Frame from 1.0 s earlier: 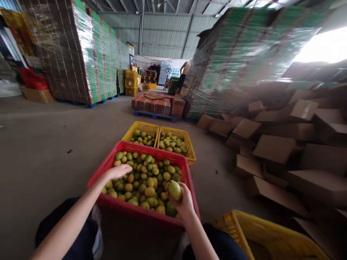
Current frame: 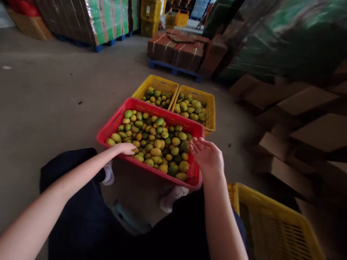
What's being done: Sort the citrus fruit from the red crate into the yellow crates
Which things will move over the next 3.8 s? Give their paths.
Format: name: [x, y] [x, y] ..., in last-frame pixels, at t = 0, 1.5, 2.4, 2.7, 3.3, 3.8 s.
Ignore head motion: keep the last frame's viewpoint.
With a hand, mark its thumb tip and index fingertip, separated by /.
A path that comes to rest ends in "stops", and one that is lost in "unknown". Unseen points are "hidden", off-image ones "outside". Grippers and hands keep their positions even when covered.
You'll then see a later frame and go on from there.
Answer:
large yellow citrus fruit: hidden [186, 146] [194, 146] [195, 145] [187, 137] [182, 144]
yellow citrus fruit: hidden hidden hidden [173, 127] [165, 135] [162, 136]
right hand: [201, 142]/[200, 138] [191, 137]/[187, 138] [203, 141]/[197, 138] [203, 141]/[198, 135] [180, 144]/[192, 130] [175, 150]/[188, 142]

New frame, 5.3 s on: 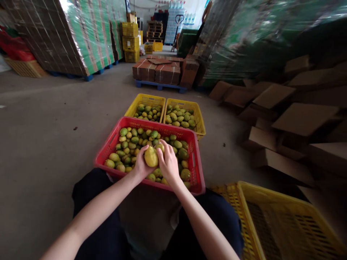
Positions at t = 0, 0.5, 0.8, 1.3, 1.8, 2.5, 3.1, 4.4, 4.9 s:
large yellow citrus fruit: [159, 149] [147, 156] [158, 152] [155, 153] [158, 154] [163, 151] [164, 153] [166, 155] [167, 154]
yellow citrus fruit: [151, 157] [145, 145] [140, 146] [144, 149] [146, 147] [148, 150] [145, 149] stops
left hand: [149, 145]/[160, 145] [136, 136]/[149, 139] [133, 133]/[145, 142] [138, 137]/[150, 145] [144, 139]/[151, 145] [144, 136]/[151, 142] [141, 139]/[148, 140] [142, 139]/[147, 140] [143, 139]/[145, 139]
right hand: [157, 150]/[159, 140] [144, 164]/[148, 147] [153, 158]/[159, 143] [154, 157]/[154, 145] [159, 146]/[156, 151] [165, 142]/[163, 144] [166, 142]/[163, 146] [169, 146]/[164, 146] [172, 147]/[166, 147]

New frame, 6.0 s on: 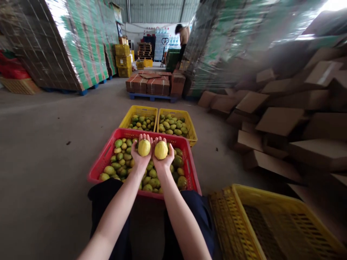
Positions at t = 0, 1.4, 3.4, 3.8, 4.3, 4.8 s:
large yellow citrus fruit: [161, 150] [181, 159] hidden hidden hidden hidden
yellow citrus fruit: [144, 147] [144, 120] hidden hidden hidden hidden
large bumpy yellow-green citrus fruit: hidden hidden [176, 160] [171, 148] [182, 149] [187, 146]
left hand: [136, 141]/[140, 134] [129, 124]/[135, 125] [123, 173]/[121, 170] [126, 181]/[124, 178] [144, 159]/[145, 153] [145, 160]/[142, 154]
right hand: [168, 144]/[164, 139] [186, 155]/[183, 151] [175, 164]/[173, 159] [173, 143]/[167, 143] [183, 140]/[179, 141] [190, 137]/[184, 139]

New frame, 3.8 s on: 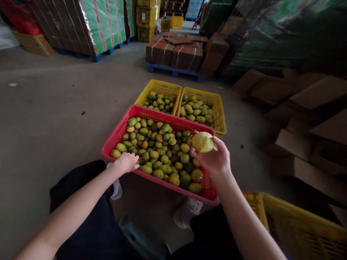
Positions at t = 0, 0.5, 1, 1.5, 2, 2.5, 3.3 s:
large bumpy yellow-green citrus fruit: [202, 142] [223, 148] [232, 146] [190, 148] [202, 145] [199, 151] [188, 153]
pale yellow-green citrus fruit: hidden hidden [157, 141] [168, 137] [177, 141] [175, 147] [170, 145]
left hand: [138, 165]/[136, 161] [158, 144]/[160, 137] [160, 145]/[157, 137] [172, 149]/[168, 134] [181, 150]/[180, 133] [179, 156]/[176, 136] [167, 134]/[175, 146]
right hand: [207, 136]/[197, 134] [230, 136]/[219, 137] [242, 135]/[229, 135] [189, 146]/[191, 139] [191, 151]/[209, 137] [187, 156]/[205, 142] [196, 143]/[189, 146]

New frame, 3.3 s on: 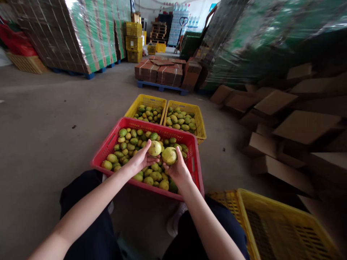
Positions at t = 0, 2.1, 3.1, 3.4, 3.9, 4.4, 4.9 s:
large bumpy yellow-green citrus fruit: [169, 155] [169, 163] [167, 165] [167, 166] [166, 169] [168, 162] [166, 160]
pale yellow-green citrus fruit: [155, 149] [142, 152] [143, 149] [142, 152] [147, 162] [144, 155] [147, 152]
left hand: [151, 139]/[159, 150] [142, 144]/[147, 146] [141, 146]/[145, 144] [140, 143]/[144, 145] [148, 146]/[154, 161] [141, 143]/[148, 147] [144, 147]/[152, 149]
right hand: [175, 146]/[170, 149] [172, 154]/[168, 155] [172, 157]/[168, 158] unknown

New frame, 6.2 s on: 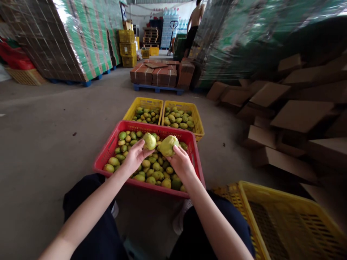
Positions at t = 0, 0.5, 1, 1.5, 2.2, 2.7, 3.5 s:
large bumpy yellow-green citrus fruit: [169, 146] [171, 149] [170, 150] [170, 153] [164, 156] [163, 157] [165, 160]
pale yellow-green citrus fruit: [149, 142] [148, 143] [147, 144] [146, 145] [144, 150] [143, 151] [140, 150]
left hand: [145, 141]/[147, 137] [145, 141]/[148, 138] [144, 140]/[146, 140] [143, 138]/[148, 140] [145, 142]/[148, 143] [139, 144]/[144, 144] [137, 144]/[145, 144]
right hand: [173, 146]/[172, 142] [174, 143]/[171, 141] [171, 145]/[173, 143] [171, 145]/[171, 145] [163, 149]/[163, 148] [166, 146]/[159, 150] [168, 149]/[163, 153]

